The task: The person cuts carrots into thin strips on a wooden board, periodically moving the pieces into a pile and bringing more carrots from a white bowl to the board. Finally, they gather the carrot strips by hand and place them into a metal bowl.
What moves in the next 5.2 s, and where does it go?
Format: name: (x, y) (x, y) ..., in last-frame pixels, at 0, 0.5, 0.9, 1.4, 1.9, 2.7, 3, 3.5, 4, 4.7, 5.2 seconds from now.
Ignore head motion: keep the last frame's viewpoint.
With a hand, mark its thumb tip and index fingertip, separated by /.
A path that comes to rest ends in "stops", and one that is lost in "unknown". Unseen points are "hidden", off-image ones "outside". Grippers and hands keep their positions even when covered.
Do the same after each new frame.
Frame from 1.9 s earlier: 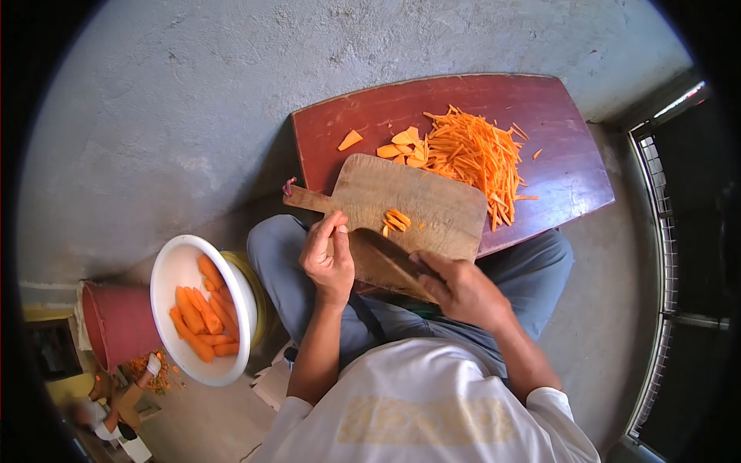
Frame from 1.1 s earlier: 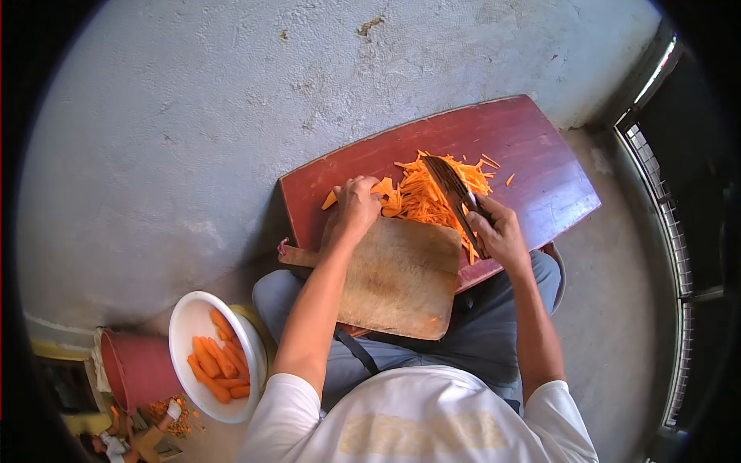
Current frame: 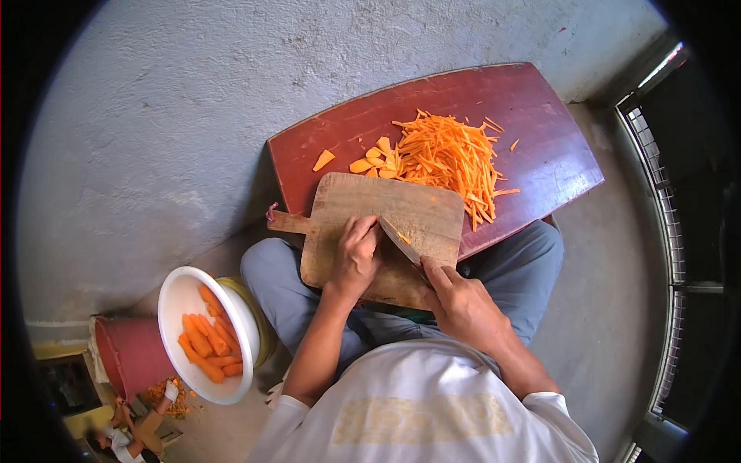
dark-bladed kitchen knife: (405, 248) (388, 230) (387, 238) (383, 238) (378, 236) (381, 240) (380, 248) (454, 172) (447, 199) (447, 206) (449, 220)
long tapered carrot slices: hidden hidden hidden hidden hidden hidden hidden (387, 154) (395, 189) (407, 242) (396, 252)
left hand: (371, 245)/(385, 223) (373, 245)/(384, 222) (372, 247)/(382, 223) (370, 247)/(380, 223) (367, 249)/(376, 226) (363, 250)/(363, 241) (347, 230)/(345, 224) (380, 167)/(374, 153) (397, 165)/(392, 153) (391, 242)/(394, 234) (365, 167)/(365, 147)
right hand: (426, 294)/(424, 262) (409, 272)/(406, 240) (407, 276)/(406, 245) (405, 278)/(402, 250) (401, 275)/(398, 246) (406, 274)/(405, 252) (407, 278)/(403, 256) (470, 210)/(471, 191) (462, 235)/(463, 210) (463, 242)/(464, 215) (464, 258)/(465, 233)

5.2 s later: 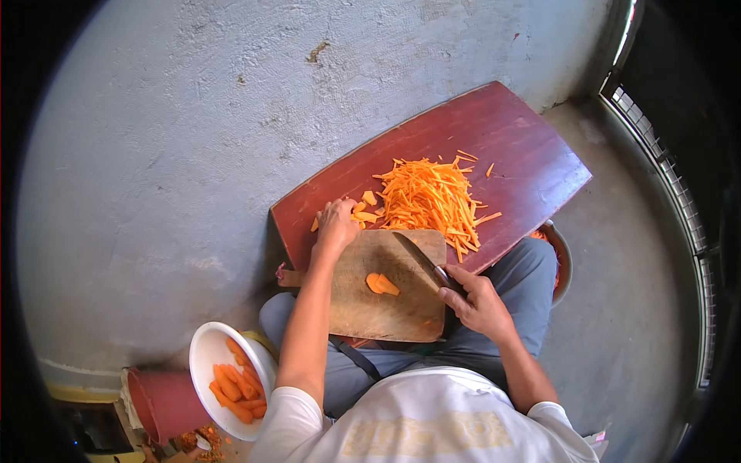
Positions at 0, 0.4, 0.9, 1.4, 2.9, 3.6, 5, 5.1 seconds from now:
dark-bladed kitchen knife: (421, 258) (415, 263) (385, 300) (402, 289) (393, 273) (380, 275) (367, 273) (365, 275)
oval carrot slice: (354, 211) (344, 235) (358, 284) (365, 264) (363, 266) (368, 272) stops
left hand: (354, 221)/(352, 203) (346, 233)/(341, 218) (359, 287)/(356, 276) (364, 260)/(360, 252) (364, 281)/(359, 264) (375, 286)/(376, 275) (374, 291)/(374, 273) (374, 292)/(374, 274)
right hand: (440, 290)/(440, 267) (434, 296)/(433, 273) (410, 333)/(407, 308) (431, 313)/(426, 294) (417, 305)/(416, 280) (399, 304)/(396, 280) (391, 303)/(386, 283) (392, 308)/(388, 287)

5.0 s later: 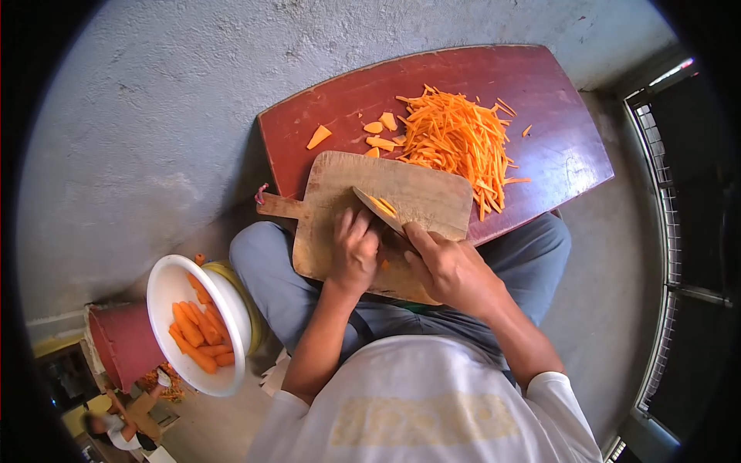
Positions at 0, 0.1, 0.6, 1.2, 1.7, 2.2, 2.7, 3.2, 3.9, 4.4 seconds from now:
dark-bladed kitchen knife: (384, 215) (384, 218) (382, 217) (378, 217) (382, 224) (379, 224) (375, 220) (402, 206) (409, 209) (399, 235)
long tapered carrot slices: (384, 263) (384, 263) (384, 263) (384, 263) (384, 263) (384, 263) (384, 263) (384, 263) (369, 253) (396, 229)
left hand: (381, 236)/(386, 214) (380, 237)/(386, 215) (379, 238)/(384, 216) (379, 242)/(382, 215) (379, 243)/(379, 225) (378, 238)/(379, 220) (376, 239)/(377, 225) (366, 222)/(368, 218) (368, 268)/(367, 251) (383, 253)/(384, 239)
right hand: (410, 260)/(408, 233) (413, 266)/(411, 239) (412, 265)/(409, 236) (408, 263)/(405, 237) (408, 267)/(410, 247) (405, 264)/(405, 239) (405, 260)/(404, 241) (427, 254)/(428, 230) (442, 246)/(441, 219) (425, 284)/(424, 253)

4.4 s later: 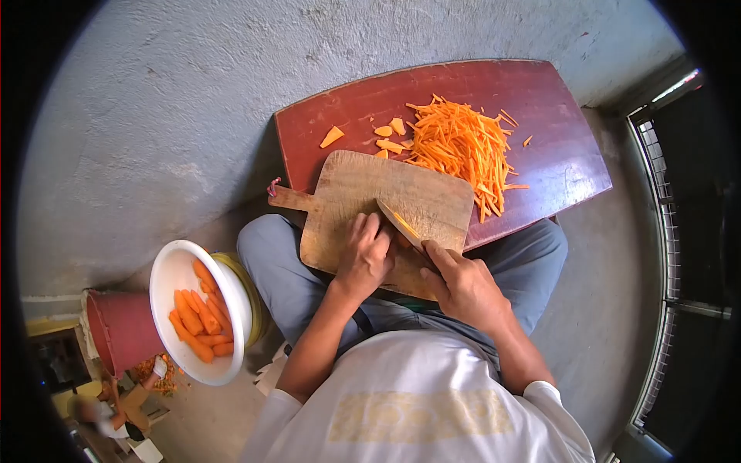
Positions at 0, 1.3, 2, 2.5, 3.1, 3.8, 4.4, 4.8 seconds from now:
dark-bladed kitchen knife: (404, 228) (397, 229) (385, 220) (388, 227) (384, 226) (390, 236) (395, 223) (432, 179)
left hand: (387, 248)/(389, 234) (385, 245)/(392, 222) (381, 244)/(390, 223) (379, 246)/(388, 224) (381, 248)/(384, 230) (382, 248)/(381, 231) (371, 233)/(373, 229) (378, 233)/(378, 231)
right hand: (426, 276)/(426, 246) (419, 277)/(419, 254) (407, 266)/(406, 238) (409, 272)/(409, 247) (407, 274)/(405, 245) (406, 279)/(407, 251) (420, 270)/(419, 247) (458, 202)/(457, 190)

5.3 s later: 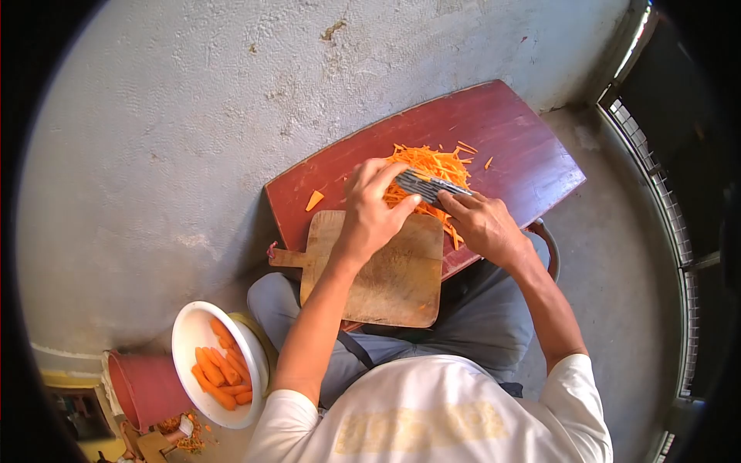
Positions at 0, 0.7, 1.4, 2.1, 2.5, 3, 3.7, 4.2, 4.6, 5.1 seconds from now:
dark-bladed kitchen knife: (430, 188) (452, 198) (404, 245) (391, 262) (376, 259) (377, 270) (373, 277) (359, 269) (368, 277) (358, 269)
rectangular carrot slice: (362, 200) (362, 200) (362, 200) (362, 200) (362, 200) (374, 275) (372, 268) stops
left hand: (415, 197)/(403, 168) (388, 156)/(387, 145) (356, 189)/(359, 184) (353, 270)/(353, 253) (355, 278)/(352, 265) (371, 280)/(369, 269) (364, 290)/(369, 269) stops
right hand: (452, 220)/(441, 194) (471, 237)/(465, 210) (428, 280)/(423, 258) (414, 289)/(409, 263) (393, 292)/(391, 266) (398, 301)/(397, 275) (398, 311)/(393, 287) (385, 304)/(381, 283) stops

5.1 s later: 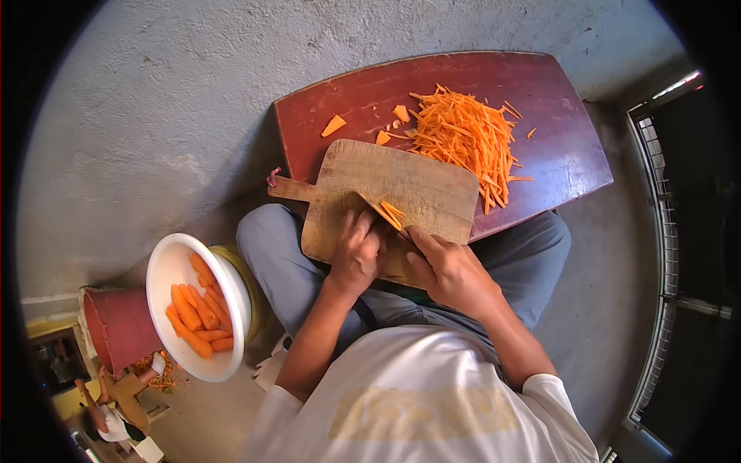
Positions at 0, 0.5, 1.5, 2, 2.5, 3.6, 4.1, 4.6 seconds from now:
dark-bladed kitchen knife: (386, 216) (391, 224) (439, 167) (458, 146) (400, 232) (382, 218) (381, 221) (397, 224)
left hand: (380, 239)/(388, 221) (376, 239)/(385, 224) (381, 215)/(379, 209) (378, 231)/(375, 224) (374, 233)/(383, 220) (373, 233)/(379, 215) (373, 228)/(374, 219) (357, 211)/(352, 198)
right hand: (414, 264)/(413, 235) (418, 270)/(414, 240) (466, 201)/(462, 179) (476, 170)/(473, 162) (422, 280)/(422, 249) (406, 264)/(405, 239) (409, 263)/(409, 237) (423, 271)/(418, 238)

